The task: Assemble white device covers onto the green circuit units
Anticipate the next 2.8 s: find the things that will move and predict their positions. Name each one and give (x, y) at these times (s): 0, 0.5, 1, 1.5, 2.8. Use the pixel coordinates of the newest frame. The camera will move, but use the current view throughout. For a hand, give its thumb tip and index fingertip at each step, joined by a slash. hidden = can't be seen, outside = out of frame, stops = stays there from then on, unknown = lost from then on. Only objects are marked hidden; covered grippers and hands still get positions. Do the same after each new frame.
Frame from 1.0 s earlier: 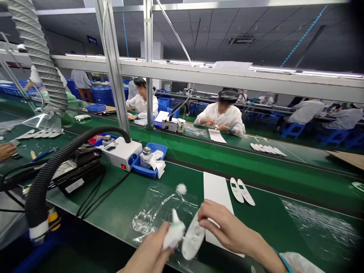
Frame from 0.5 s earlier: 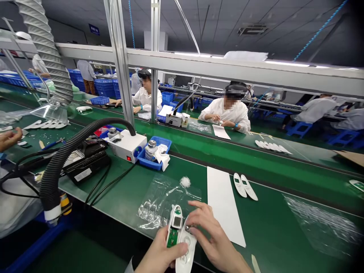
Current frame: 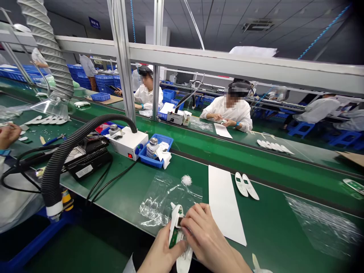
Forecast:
white device cover with display window and buttons: (185, 252) (179, 244) (142, 233) (135, 228) (155, 230)
white device body with green circuit board: (175, 228) (169, 229) (128, 228) (121, 227) (141, 226)
left hand: (190, 237)/(188, 221) (180, 240)/(180, 222) (141, 226)/(142, 225) (134, 224)/(135, 227) (153, 225)/(153, 226)
right hand: (186, 225)/(184, 231) (191, 201)/(189, 207) (187, 184)/(183, 185) (158, 201)/(158, 208) (162, 212)/(168, 220)

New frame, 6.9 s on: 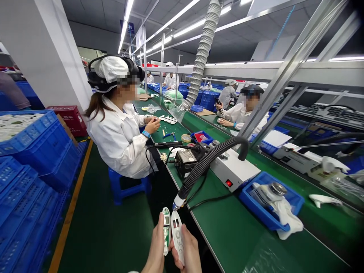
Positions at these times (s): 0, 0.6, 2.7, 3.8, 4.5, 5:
white device cover with display window and buttons: (178, 237) (173, 232) outside hidden hidden hidden
white device body with green circuit board: (166, 231) (162, 228) outside hidden hidden hidden
left hand: (164, 212)/(169, 229) (159, 212)/(169, 223) outside unknown
right hand: (181, 220)/(171, 234) (178, 219)/(167, 227) unknown

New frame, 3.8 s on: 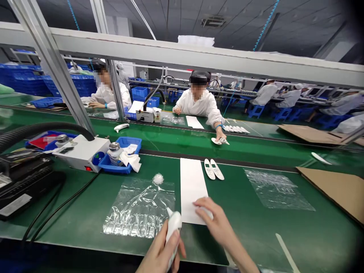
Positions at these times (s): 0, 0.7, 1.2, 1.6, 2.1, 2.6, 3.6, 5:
white device cover with display window and buttons: (177, 237) (189, 212) (187, 212) (178, 225) (174, 231) (174, 233) (164, 231) (169, 139)
white device body with green circuit board: (172, 234) (184, 209) (183, 210) (175, 225) (171, 231) (171, 232) (161, 232) (168, 138)
left hand: (180, 230)/(184, 225) (190, 202)/(190, 204) (187, 202)/(190, 207) (173, 205)/(183, 232) (168, 208)/(182, 232) (168, 209)/(183, 232) (167, 214)/(175, 223) (146, 200)/(154, 196)
right hand: (197, 209)/(192, 208) (200, 199)/(198, 200) (204, 192)/(206, 198) (183, 213)/(187, 223) (180, 210)/(181, 220) (180, 210)/(181, 219) (166, 213)/(165, 216) (172, 204)/(171, 212)

